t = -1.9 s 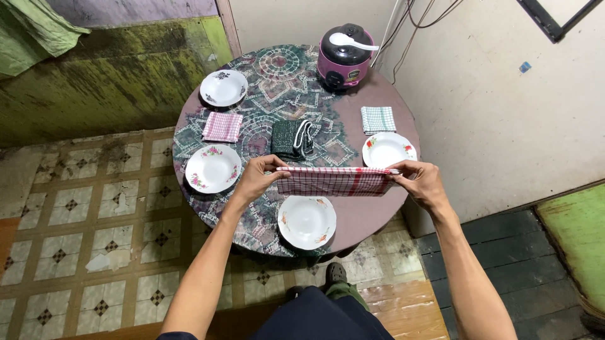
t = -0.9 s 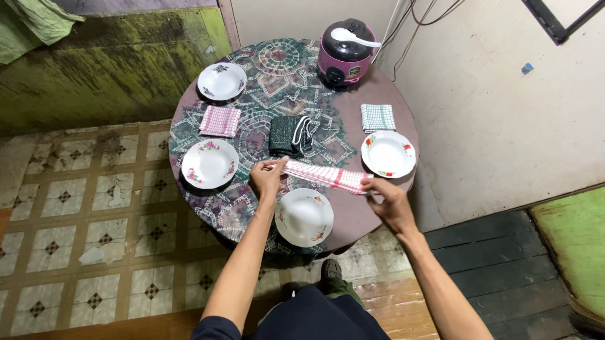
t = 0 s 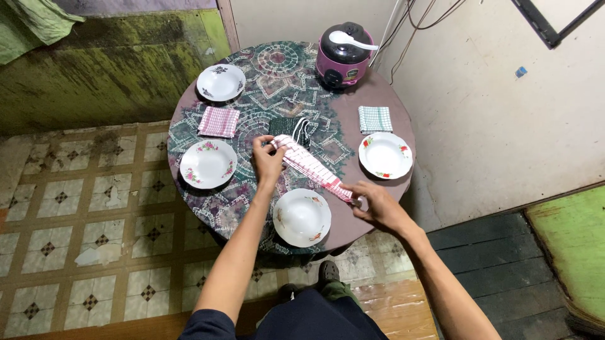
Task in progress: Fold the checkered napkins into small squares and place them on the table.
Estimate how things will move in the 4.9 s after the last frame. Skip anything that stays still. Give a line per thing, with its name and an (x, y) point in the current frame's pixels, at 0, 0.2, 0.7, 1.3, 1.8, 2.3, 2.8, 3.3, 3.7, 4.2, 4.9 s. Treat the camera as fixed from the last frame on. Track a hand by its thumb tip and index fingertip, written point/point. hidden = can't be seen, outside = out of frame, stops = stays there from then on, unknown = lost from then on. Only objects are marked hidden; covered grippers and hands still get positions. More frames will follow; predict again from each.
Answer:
red and white checkered napkin: (311, 167) (310, 176) (315, 181) (328, 194) (334, 189) (355, 180) (342, 182) (336, 181) (352, 178) (358, 169) (394, 142)
left hand: (287, 149)/(273, 139) (288, 150)/(274, 139) (311, 161)/(301, 147) (332, 186)/(332, 172) (341, 183)/(339, 170) (333, 185)/(328, 177) (319, 164)/(316, 159) (310, 149)/(313, 163) (335, 189)/(334, 193) (328, 172)/(331, 173) (364, 163)/(369, 151)
right hand: (354, 210)/(339, 184) (347, 220)/(329, 179) (338, 222)/(308, 198) (347, 193)/(342, 171) (351, 189)/(346, 170) (370, 173)/(372, 167) (370, 168)/(375, 165) (365, 162)/(367, 164) (383, 160)/(386, 162) (392, 151)/(395, 152) (421, 122)/(420, 126)

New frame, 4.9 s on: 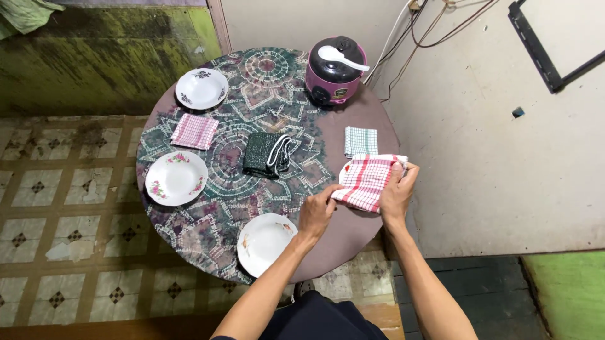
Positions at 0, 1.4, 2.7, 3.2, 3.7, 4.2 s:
red and white checkered napkin: (367, 181) (294, 181) (222, 215) (221, 215) (214, 221) (214, 221)
left hand: (332, 200)/(340, 186) (269, 167)/(270, 168) (216, 215)/(226, 197) (215, 219)/(226, 200) (208, 223)/(210, 198) (270, 241)/(277, 213)
right hand: (397, 164)/(398, 166) (319, 158)/(317, 162) (222, 218)/(230, 200) (217, 219)/(230, 199) (217, 224)/(237, 206) (296, 255)/(323, 240)

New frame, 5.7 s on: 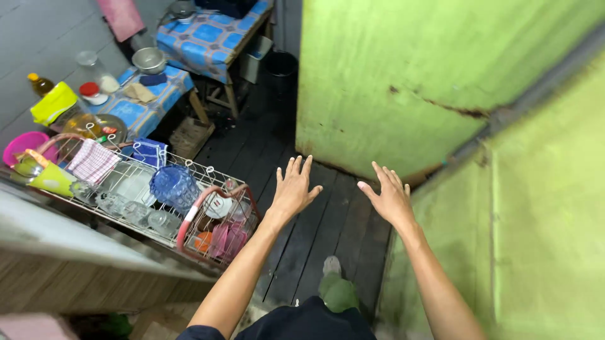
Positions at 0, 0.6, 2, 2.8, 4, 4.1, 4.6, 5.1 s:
red and white checkered napkin: (93, 161) (93, 161) (85, 134) (312, 191) outside outside outside outside
left hand: (319, 189)/(307, 155) (239, 113)/(213, 96) (116, 138)/(108, 146) (320, 197)/(312, 202) outside outside outside outside
right hand: (360, 184)/(377, 161) (270, 82)/(267, 65) (95, 133)/(93, 137) (306, 159)/(302, 161) outside outside outside outside

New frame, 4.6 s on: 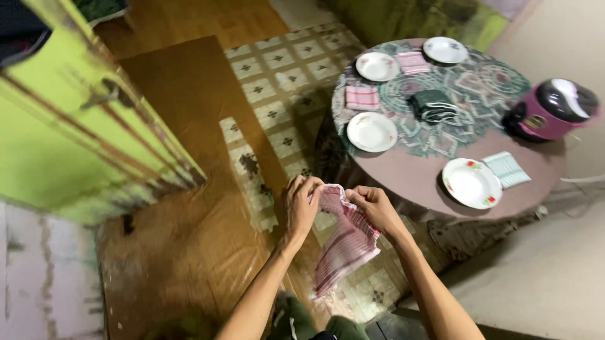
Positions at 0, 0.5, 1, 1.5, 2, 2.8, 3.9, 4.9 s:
red and white checkered napkin: (344, 241) (336, 138) (362, 79) (374, 45) (365, 16) outside (336, 163) (364, 80)
left hand: (323, 188)/(320, 185) (341, 106)/(339, 103) (391, 71)/(392, 54) (404, 49)/(407, 43) (397, 39)/(401, 39) (418, 1)/outside (361, 142)/(361, 144) (408, 88)/(409, 91)
right hand: (349, 190)/(351, 205) (357, 125)/(350, 133) (398, 53)/(397, 54) (413, 44)/(422, 39) (403, 34)/(417, 31) (509, 149)/(506, 143) (331, 304)/(330, 309) (403, 304)/(410, 306)

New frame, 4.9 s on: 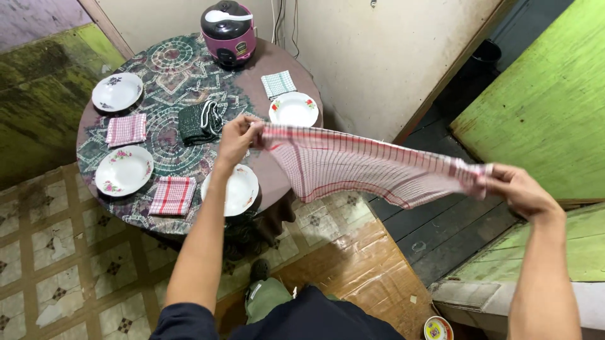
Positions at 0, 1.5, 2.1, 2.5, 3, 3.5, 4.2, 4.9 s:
red and white checkered napkin: (359, 168) (337, 192) (339, 195) (344, 194) (357, 196) (374, 181) (383, 172) (394, 189)
left hand: (258, 127)/(260, 127) (350, 162)/(352, 158) (350, 162)/(351, 157) (352, 163)/(344, 152) (339, 166)/(341, 162) (322, 178)/(328, 171) (278, 166)/(280, 160) (291, 175)/(293, 171)
right hand: (481, 177)/(475, 173) (357, 161)/(361, 156) (356, 165)/(358, 161) (357, 161)/(356, 156) (362, 162)/(362, 158) (418, 135)/(419, 132) (495, 151)/(496, 147) (514, 167)/(516, 159)

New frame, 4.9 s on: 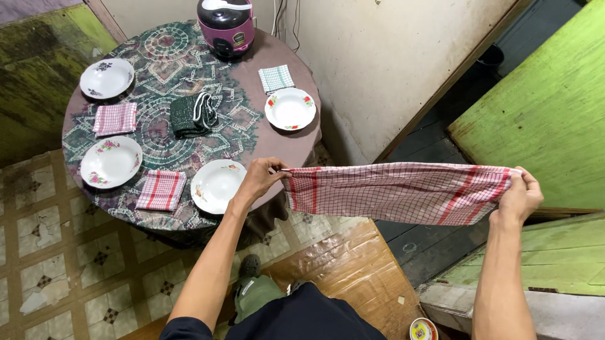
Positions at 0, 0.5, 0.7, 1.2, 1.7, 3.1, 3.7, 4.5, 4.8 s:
red and white checkered napkin: (392, 193) (390, 193) (390, 194) (388, 201) (379, 193) (275, 170) (234, 158) (232, 143) (220, 95)
left hand: (288, 174)/(290, 170) (283, 171)/(284, 167) (283, 173)/(286, 167) (284, 177)/(286, 176) (275, 171)/(276, 161) (170, 129)/(170, 132) (119, 104)/(119, 108) (129, 90)/(131, 94) (159, 86)/(160, 86)
right hand: (515, 176)/(517, 168) (509, 178)/(509, 172) (509, 179)/(509, 174) (504, 180)/(508, 174) (489, 178)/(495, 174) (386, 137)/(388, 138) (356, 139)/(354, 144) (329, 100)/(330, 101) (283, 88)/(286, 88)

